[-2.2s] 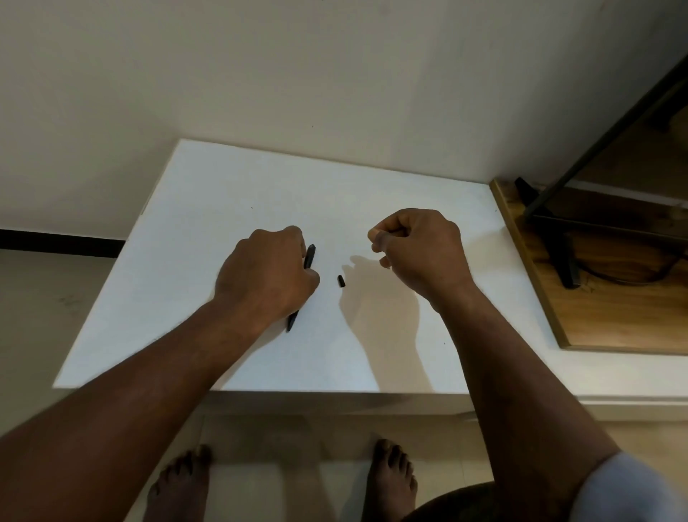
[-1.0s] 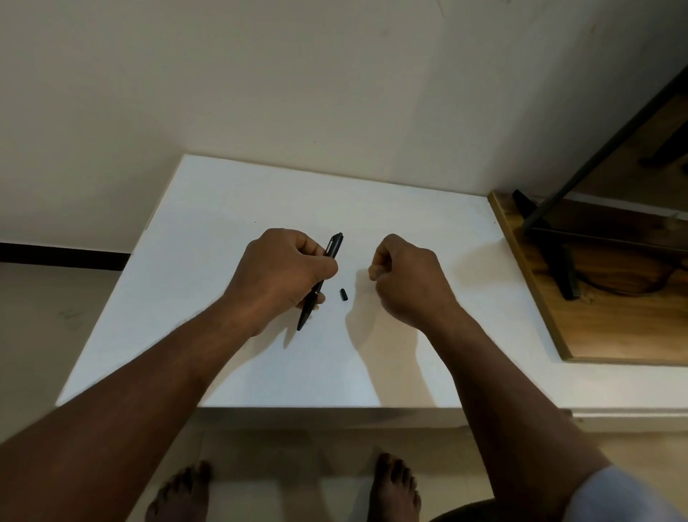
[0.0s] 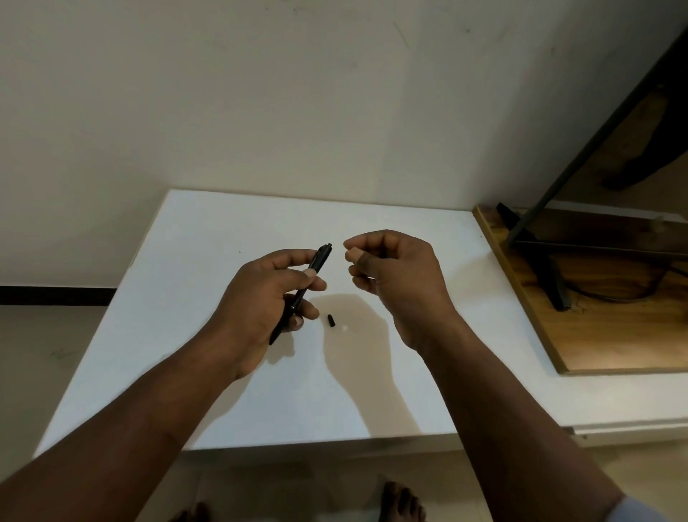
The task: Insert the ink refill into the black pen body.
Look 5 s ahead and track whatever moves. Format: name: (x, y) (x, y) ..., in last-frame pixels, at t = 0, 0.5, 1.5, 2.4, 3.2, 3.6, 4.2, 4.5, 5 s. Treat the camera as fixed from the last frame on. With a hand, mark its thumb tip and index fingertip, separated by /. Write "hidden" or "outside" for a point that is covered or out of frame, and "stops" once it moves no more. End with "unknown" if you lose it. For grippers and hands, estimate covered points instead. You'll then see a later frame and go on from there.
black pen body: (300, 293) (317, 272) (316, 266) (314, 265) (310, 269) (309, 268) (309, 254) stops
left hand: (308, 272)/(321, 257) (319, 262)/(331, 249) (316, 256)/(329, 241) (320, 264)/(329, 245) (320, 270)/(325, 252) (316, 271)/(323, 253) (313, 255)/(316, 243) stops
right hand: (357, 255)/(349, 248) (352, 243)/(348, 238) (351, 243)/(344, 239) (359, 248)/(350, 252) (352, 253)/(345, 260) (344, 258)/(340, 261) (349, 242)/(337, 234) (349, 246)/(338, 241) (350, 246)/(336, 242)

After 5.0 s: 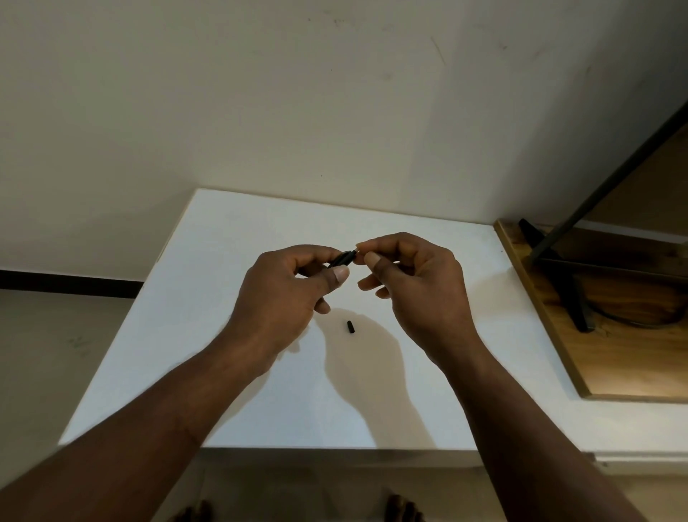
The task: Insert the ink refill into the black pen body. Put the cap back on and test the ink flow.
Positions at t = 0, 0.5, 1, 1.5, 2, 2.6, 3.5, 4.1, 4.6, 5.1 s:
black pen body: (337, 263) (308, 289) (307, 290) (308, 290) (310, 291) (324, 275) (320, 272) (329, 261) stops
small black pen cap: (350, 326) (350, 326) (342, 325) (344, 325) hidden hidden hidden (366, 252) (379, 244) (363, 250)
left hand: (339, 263)/(342, 252) (318, 252)/(327, 257) (309, 249)/(327, 258) (313, 252)/(330, 258) (326, 260)/(337, 261) (332, 264)/(339, 260) (325, 263)/(331, 260) (336, 263)/(337, 257) stops
right hand: (376, 254)/(364, 250) (363, 294)/(365, 297) (355, 324)/(340, 319) (349, 324)/(338, 317) (359, 323)/(358, 326) (363, 259)/(352, 236) (354, 262)/(345, 243) (370, 262)/(372, 245) (385, 251)/(373, 238) (375, 245)/(374, 246)

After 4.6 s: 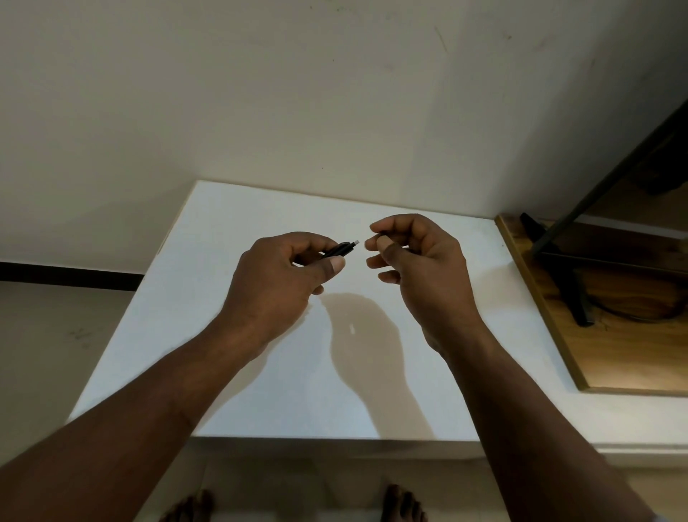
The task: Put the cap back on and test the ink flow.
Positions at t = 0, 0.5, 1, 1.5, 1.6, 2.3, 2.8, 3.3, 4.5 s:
black pen body: (331, 254) (335, 256) (334, 257) (333, 257) (334, 259) (335, 264) (345, 261) (356, 290) (359, 284)
small black pen cap: (381, 236) (365, 242) (360, 246) (360, 248) (360, 249) (361, 259) hidden hidden (397, 235)
left hand: (337, 255)/(338, 249) (341, 259)/(342, 251) (340, 259)/(341, 251) (340, 259)/(341, 251) (341, 261)/(342, 254) (346, 265)/(350, 261) (348, 262)/(349, 263) (354, 275)/(367, 282) (355, 277)/(361, 288)
right hand: (386, 244)/(374, 230) (376, 237)/(376, 238) (371, 244)/(372, 241) (373, 240)/(369, 242) (372, 242)/(368, 244) (365, 245)/(366, 274) (366, 244)/(366, 244) (384, 233)/(384, 233) (402, 222)/(356, 254)

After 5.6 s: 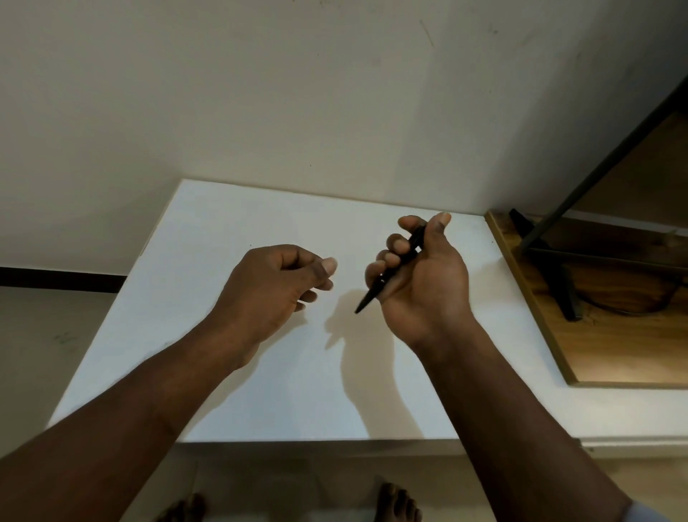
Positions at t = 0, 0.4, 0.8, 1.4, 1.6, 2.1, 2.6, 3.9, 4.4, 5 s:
black pen body: (391, 270) (417, 272) (412, 275) (415, 268) (420, 265) stops
small black pen cap: (440, 230) (460, 229) (455, 231) (460, 223) (466, 223) stops
left hand: (329, 259)/(328, 274) (317, 271)/(316, 275) (339, 291)/(338, 293) (340, 291)/(342, 291) (350, 284)/(354, 291) (359, 286)/(371, 301) (360, 287)/(372, 303) (352, 289)/(365, 304) stops
right hand: (441, 211)/(401, 226) (458, 220)/(439, 247) (447, 223)/(439, 255) (456, 209)/(443, 250) (459, 212)/(451, 248) (454, 215)/(453, 247) (456, 207)/(447, 250) (458, 211)/(455, 248) stops

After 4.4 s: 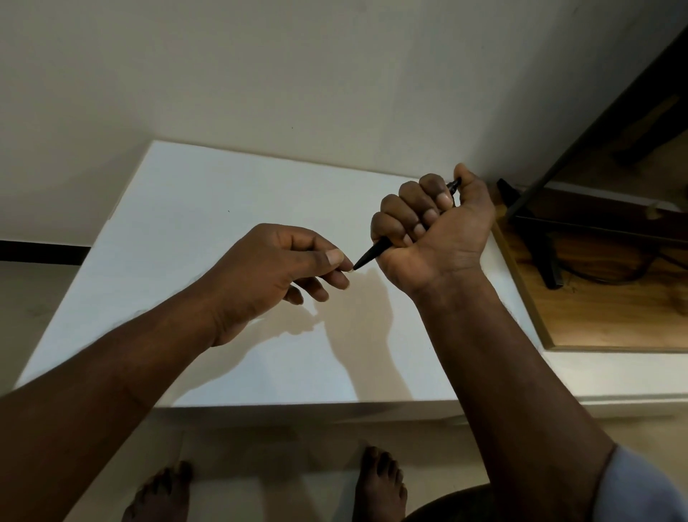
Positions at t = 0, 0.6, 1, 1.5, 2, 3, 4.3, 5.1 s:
left hand: (331, 251)/(346, 265) (331, 252)/(348, 263) (332, 253)/(350, 264) (330, 254)/(347, 266) (331, 256)/(348, 270) (334, 265)/(350, 270) (342, 277)/(350, 270) (340, 279)/(347, 271)
right hand: (446, 170)/(439, 209) (444, 172)/(438, 209) (448, 169)/(439, 209) (446, 172)/(440, 208) (450, 172)/(445, 208) (458, 175)/(447, 211) (455, 177)/(445, 211) (456, 180)/(446, 212)

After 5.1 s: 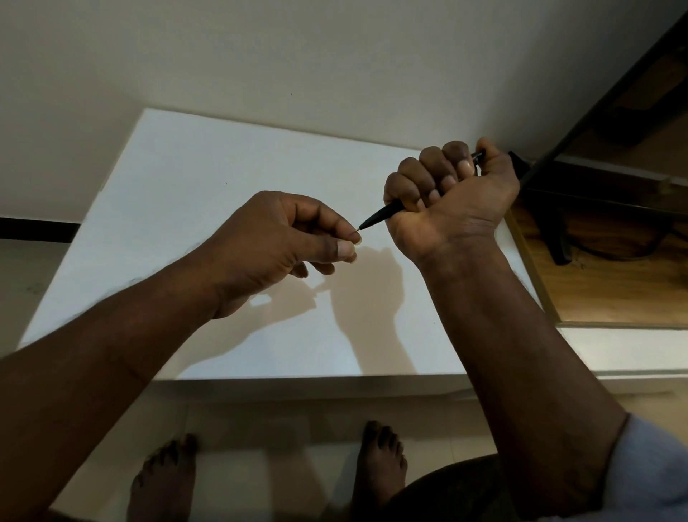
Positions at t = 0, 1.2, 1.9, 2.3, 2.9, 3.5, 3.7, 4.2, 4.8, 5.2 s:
left hand: (344, 249)/(351, 241) (347, 248)/(344, 244) (357, 241)/(328, 246) (356, 247)/(328, 250) (357, 248)/(329, 250) (355, 240)/(325, 247) stops
right hand: (468, 145)/(457, 177) (490, 142)/(456, 173) (466, 146)/(448, 171) (464, 147)/(451, 177) (458, 148)/(454, 172) stops

